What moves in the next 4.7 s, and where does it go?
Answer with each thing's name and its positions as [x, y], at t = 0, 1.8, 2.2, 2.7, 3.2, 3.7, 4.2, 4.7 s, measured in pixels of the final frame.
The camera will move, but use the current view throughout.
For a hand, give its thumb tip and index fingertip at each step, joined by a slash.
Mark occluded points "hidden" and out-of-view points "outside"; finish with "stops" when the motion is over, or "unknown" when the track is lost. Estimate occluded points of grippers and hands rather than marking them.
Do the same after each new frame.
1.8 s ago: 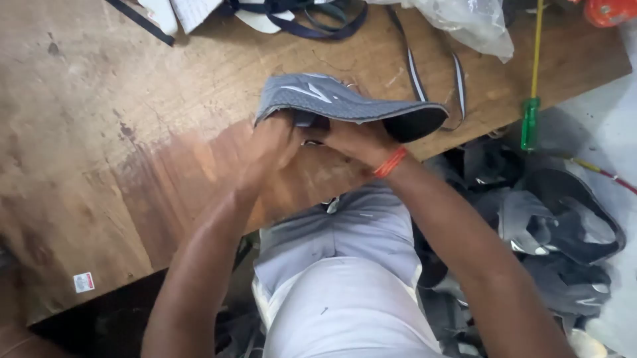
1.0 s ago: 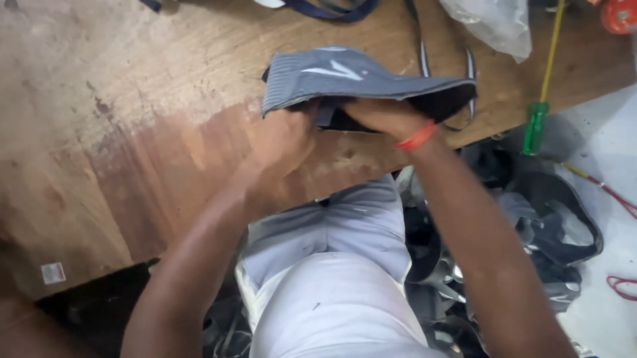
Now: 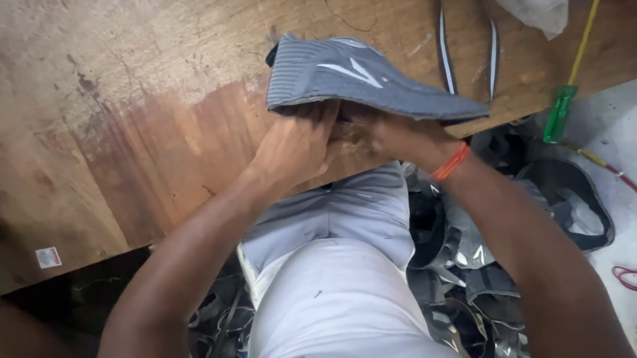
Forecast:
grey shoe upper with white logo: hidden outside outside [378, 100] [369, 199] [377, 213] [289, 50] [303, 55]
right hand: [360, 124]/[340, 103] [306, 139]/[305, 112] [306, 138]/[304, 108] [385, 108]/[422, 71] [384, 147]/[377, 113] [390, 138]/[384, 102] [364, 78]/[357, 48] [291, 94]/[281, 57]

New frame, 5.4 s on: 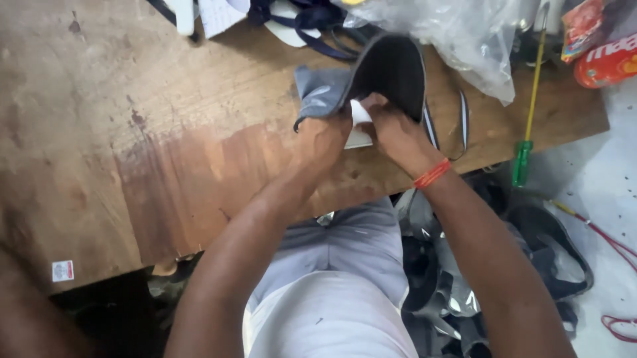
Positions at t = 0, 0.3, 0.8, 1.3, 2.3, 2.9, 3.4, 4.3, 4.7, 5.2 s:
grey shoe upper with white logo: [353, 82] [352, 94] [342, 89] [364, 67] [367, 61] [359, 102] [351, 120] [348, 95] [360, 103] [372, 97]
left hand: [336, 118]/[339, 110] [333, 144]/[333, 139] [353, 148]/[346, 113] [355, 137]/[347, 105] [355, 136]/[348, 107] [363, 136]/[361, 110] [356, 150]/[359, 115] [327, 124]/[330, 119] [322, 156]/[332, 141] [356, 110]/[352, 87]
right hand: [362, 126]/[361, 108] [359, 119]/[367, 113] [343, 131]/[338, 119] [362, 101]/[364, 98] [343, 95]/[352, 89] [362, 123]/[355, 109] [355, 130]/[350, 106] [364, 152]/[358, 145] [367, 142]/[359, 114] [378, 139]/[373, 112]

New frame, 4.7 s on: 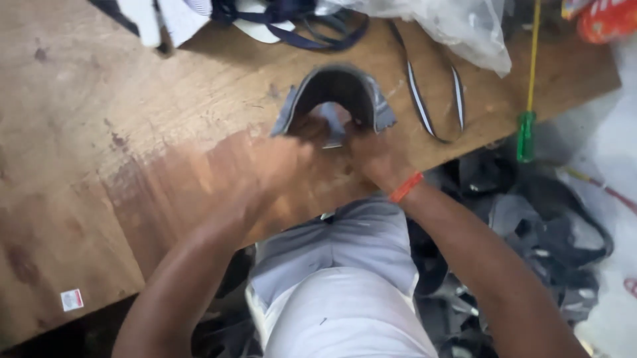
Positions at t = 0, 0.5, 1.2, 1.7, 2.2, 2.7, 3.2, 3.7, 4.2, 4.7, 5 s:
grey shoe upper with white logo: [333, 94] [340, 88] [337, 103] [332, 102] [336, 116] [340, 88] [351, 90] [307, 83] [292, 113] [296, 113] [297, 114]
left hand: [306, 153]/[316, 137] [333, 102]/[325, 79] [326, 143]/[332, 111] [328, 127]/[331, 111] [316, 155]/[327, 128] [329, 168]/[324, 168] [336, 149]/[341, 129] [332, 103]/[329, 97] [302, 112]/[306, 86] [310, 120]/[308, 94] [307, 117]/[308, 97]
right hand: [348, 133]/[336, 106] [358, 129]/[348, 102] [351, 136]/[337, 111] [355, 138]/[343, 116] [352, 148]/[338, 108] [343, 126]/[335, 106] [361, 119]/[357, 106] [328, 133]/[329, 116] [328, 118]/[325, 106] [343, 134]/[331, 115] [341, 133]/[333, 116]

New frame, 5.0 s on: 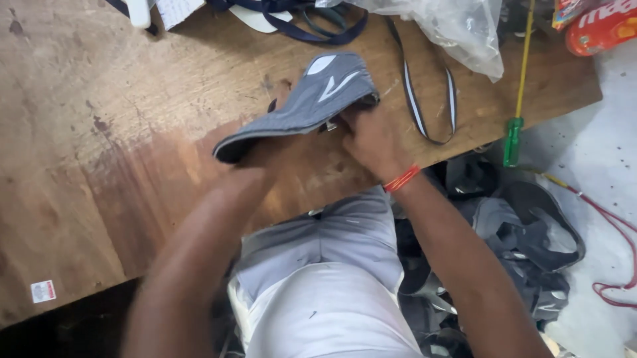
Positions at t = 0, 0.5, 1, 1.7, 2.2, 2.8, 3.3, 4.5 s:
grey shoe upper with white logo: [304, 107] [304, 101] [315, 121] [314, 123] [324, 116] [309, 101] [314, 103] [349, 98]
left hand: [314, 111]/[316, 91] [318, 112]/[320, 92] [320, 122]/[324, 95] [309, 129]/[311, 100] [322, 153]/[331, 124] [340, 145]/[341, 107] [322, 128]/[323, 99] [318, 112]/[322, 88]
right hand: [348, 129]/[340, 112] [345, 120]/[332, 101] [347, 152]/[339, 133] [334, 155]/[334, 131] [319, 123]/[315, 96] [366, 81]/[337, 49] [304, 164]/[299, 146] [347, 119]/[330, 94]

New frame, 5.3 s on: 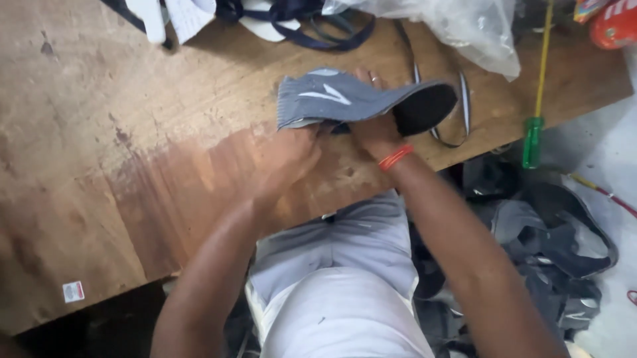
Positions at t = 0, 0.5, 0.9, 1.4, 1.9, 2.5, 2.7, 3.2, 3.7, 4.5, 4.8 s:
grey shoe upper with white logo: [356, 100] [363, 93] [372, 99] [379, 98] [363, 108] [373, 97] [365, 108] [347, 98] [313, 106] [270, 108] [440, 249]
left hand: [328, 128]/[327, 115] [334, 121]/[335, 110] [344, 129]/[343, 117] [345, 159]/[345, 133] [363, 159]/[348, 121] [365, 180]/[356, 130] [364, 184]/[343, 143] [284, 102]/[286, 57] [270, 130]/[263, 76] [282, 131]/[272, 124] [384, 239]/[416, 202]
right hand: [346, 100]/[346, 80] [358, 110]/[353, 84] [365, 101]/[359, 80] [371, 101]/[367, 75] [364, 146]/[352, 132] [361, 124]/[347, 103] [346, 136]/[330, 120] [310, 138]/[304, 116] [299, 200]/[296, 187] [531, 168]/[557, 155] outside

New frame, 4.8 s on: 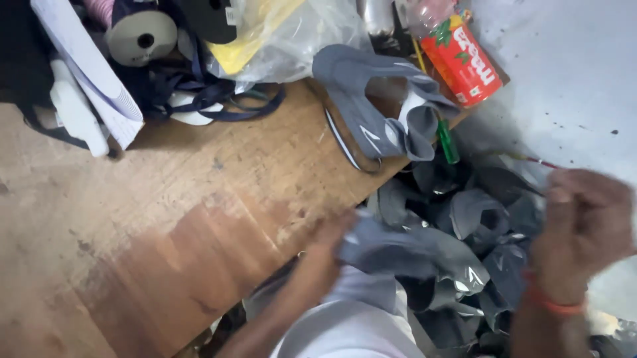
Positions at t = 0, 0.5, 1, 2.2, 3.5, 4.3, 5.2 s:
grey shoe upper with white logo: [383, 101] [383, 101] [376, 100] [260, 203] [276, 144] [277, 150] [294, 139]
left hand: [341, 259]/[353, 216] [378, 285]/[380, 259] [352, 223]/[330, 199] [267, 259]/[275, 241] [282, 180]/[281, 168] [288, 180]/[278, 148] [307, 182]/[286, 160]
right hand: [551, 194]/[555, 187] [404, 182]/[417, 138] [416, 89]/[433, 76] [340, 196]/[340, 148] [301, 168]/[298, 157] [302, 169]/[301, 160] [281, 146]/[277, 137]

